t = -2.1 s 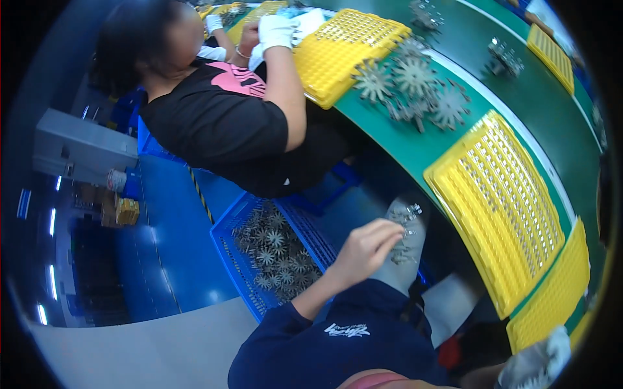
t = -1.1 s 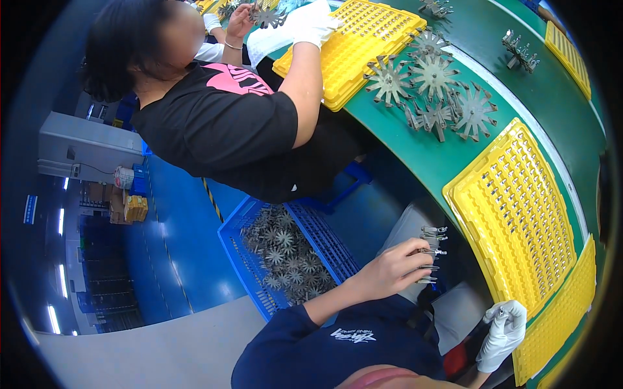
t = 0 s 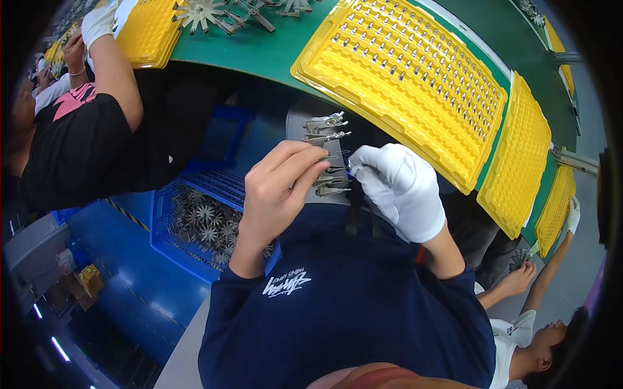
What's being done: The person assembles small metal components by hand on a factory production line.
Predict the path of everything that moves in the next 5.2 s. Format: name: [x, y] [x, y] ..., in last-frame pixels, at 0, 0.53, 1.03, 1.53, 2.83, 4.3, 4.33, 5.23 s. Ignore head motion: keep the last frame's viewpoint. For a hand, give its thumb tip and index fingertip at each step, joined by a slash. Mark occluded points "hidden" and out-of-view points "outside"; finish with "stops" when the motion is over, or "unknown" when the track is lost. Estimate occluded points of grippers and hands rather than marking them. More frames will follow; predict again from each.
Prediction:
star-shaped metal clip fixture: [328, 154] [338, 170] [323, 160] [287, 160] [280, 152] [279, 161] [277, 158] [288, 151]
small shiny metal part: [349, 167] [345, 174] [331, 162] hidden hidden hidden hidden hidden
small shiny metal part: hidden hidden hidden [390, 71] [292, 135] hidden hidden hidden
small shiny metal part: hidden hidden hidden hidden hidden [391, 73] [391, 72] [322, 132]
left hand: [318, 166]/[322, 154] [330, 180]/[333, 173] [313, 167]/[316, 159] [272, 171]/[246, 145] [265, 153]/[263, 140] [270, 174]/[261, 158] [272, 174]/[261, 159] [276, 156]/[274, 147]
right hand: [357, 177]/[356, 160] [355, 181]/[359, 172] [338, 173]/[334, 152] [411, 85]/[400, 75] [303, 136]/[297, 120] [403, 81]/[399, 75] [402, 81]/[397, 75] [337, 134]/[331, 125]

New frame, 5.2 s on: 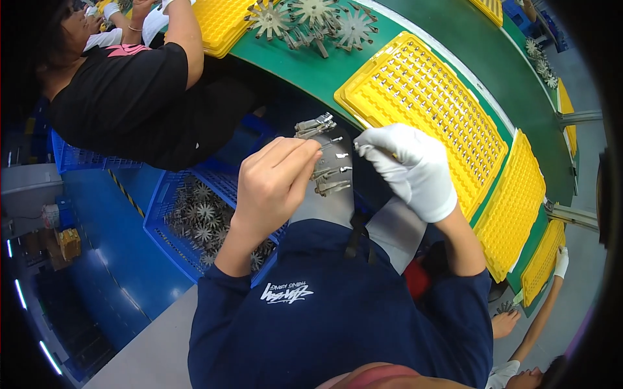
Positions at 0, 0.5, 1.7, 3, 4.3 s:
star-shaped metal clip fixture: [325, 155] [328, 160] [330, 168] [294, 160] [361, 161]
small shiny metal part: [356, 147] [342, 157] [329, 169] hidden hidden
left hand: [314, 157]/[316, 148] [323, 167]/[324, 156] [322, 175]/[324, 166] [296, 161]/[293, 157] [350, 166]/[354, 155]
right hand: [367, 151]/[365, 142] [351, 163]/[345, 150] [344, 176]/[332, 158] [422, 119]/[413, 108] [387, 165]/[383, 155]

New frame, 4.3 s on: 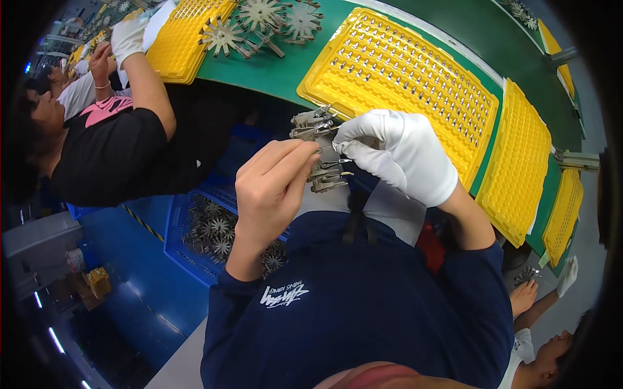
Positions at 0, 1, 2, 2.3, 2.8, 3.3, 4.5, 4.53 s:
star-shaped metal clip fixture: [322, 150] [316, 148] [316, 158] [317, 156] [321, 160] [327, 165] [305, 148] [305, 147]
small shiny metal part: hidden [363, 77] [326, 154] [331, 151] [327, 157] [326, 162] hidden hidden
left hand: [313, 158]/[312, 146] [313, 179]/[307, 157] [307, 163]/[307, 152] [310, 162]/[309, 152] [314, 165]/[315, 155] [315, 167]/[315, 158] [296, 153]/[294, 142] [297, 153]/[295, 142]
right hand: [349, 147]/[342, 139] [374, 83]/[366, 79] [338, 157]/[332, 148] [341, 159]/[335, 145] [338, 162]/[332, 149] [340, 156]/[337, 147] [327, 144]/[322, 133] [328, 143]/[322, 133]

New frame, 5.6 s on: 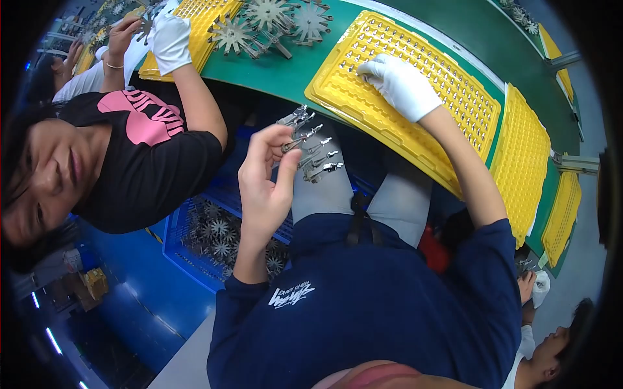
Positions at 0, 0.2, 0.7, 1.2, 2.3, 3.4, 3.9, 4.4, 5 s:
star-shaped metal clip fixture: [310, 145] [308, 140] [308, 141] [316, 146] [243, 41] outside outside outside outside
small shiny metal part: [359, 75] [356, 68] [323, 124] [321, 139] hidden hidden hidden hidden hidden
left hand: [300, 157]/[288, 132] [309, 161]/[296, 143] [299, 146]/[297, 135] [308, 150]/[306, 141] [202, 56]/[201, 39] outside outside outside [256, 32]/[261, 20]
right hand: [369, 79]/[360, 72] [366, 74]/[356, 69] [332, 126]/[328, 114] [333, 141]/[324, 128] [428, 128]/[420, 123] [415, 138]/[410, 131] [418, 145]/[416, 139] [384, 108]/[386, 99] [407, 131]/[405, 129]

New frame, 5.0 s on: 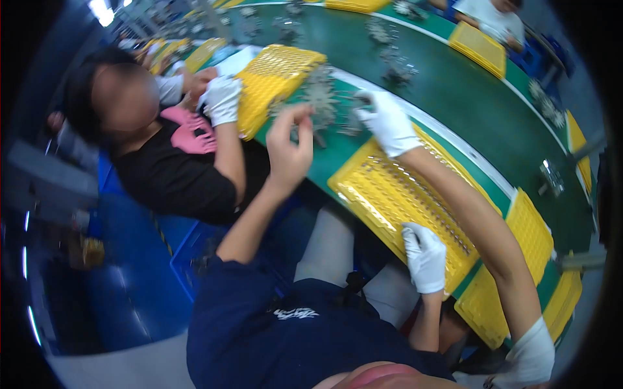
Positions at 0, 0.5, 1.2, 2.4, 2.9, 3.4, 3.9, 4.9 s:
star-shaped metal clip fixture: hidden hidden hidden hidden hidden [255, 254] [301, 255] [314, 265]
left hand: [306, 121]/[312, 112] [237, 249]/[236, 244] [284, 284]/[272, 281] [261, 286]/[256, 287] [239, 283]/[237, 287] [240, 260]/[246, 260] [294, 267]/[294, 266] [310, 278]/[304, 255]
right hand: [407, 232]/[407, 229] [419, 209]/[419, 203] [429, 215]/[430, 209] [433, 213]/[436, 207] [427, 213]/[429, 207] [382, 233]/[382, 226] [308, 255]/[311, 243] [320, 254]/[322, 253]

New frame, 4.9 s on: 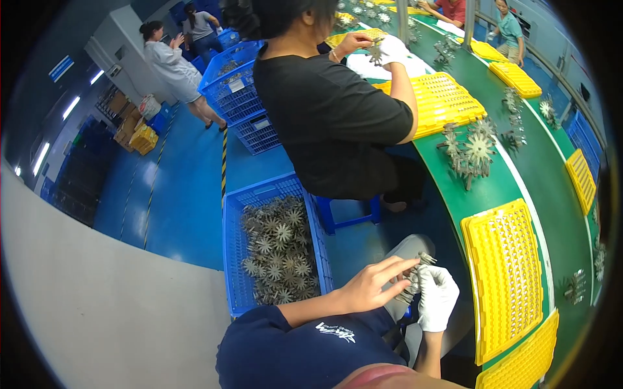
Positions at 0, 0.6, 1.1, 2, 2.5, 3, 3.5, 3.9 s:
star-shaped metal clip fixture: [413, 277] [403, 260] [407, 240] [411, 211] [423, 223] [425, 226] [423, 230] [425, 235]
small shiny metal part: hidden hidden hidden hidden [456, 221] [443, 225] [442, 231] [442, 239]
left hand: [405, 288]/[416, 263] [396, 256]/[398, 253] [398, 239]/[405, 234] [402, 214]/[407, 202] [415, 225]/[418, 219] [419, 226]/[421, 221] [422, 234]/[425, 230] [424, 239]/[426, 235]
right hand: [421, 271]/[420, 270] [447, 281]/[447, 276] [489, 238]/[489, 232] [475, 225]/[476, 220] [458, 230]/[461, 222] [446, 234]/[450, 220] [449, 240]/[450, 229] [449, 247]/[449, 236]

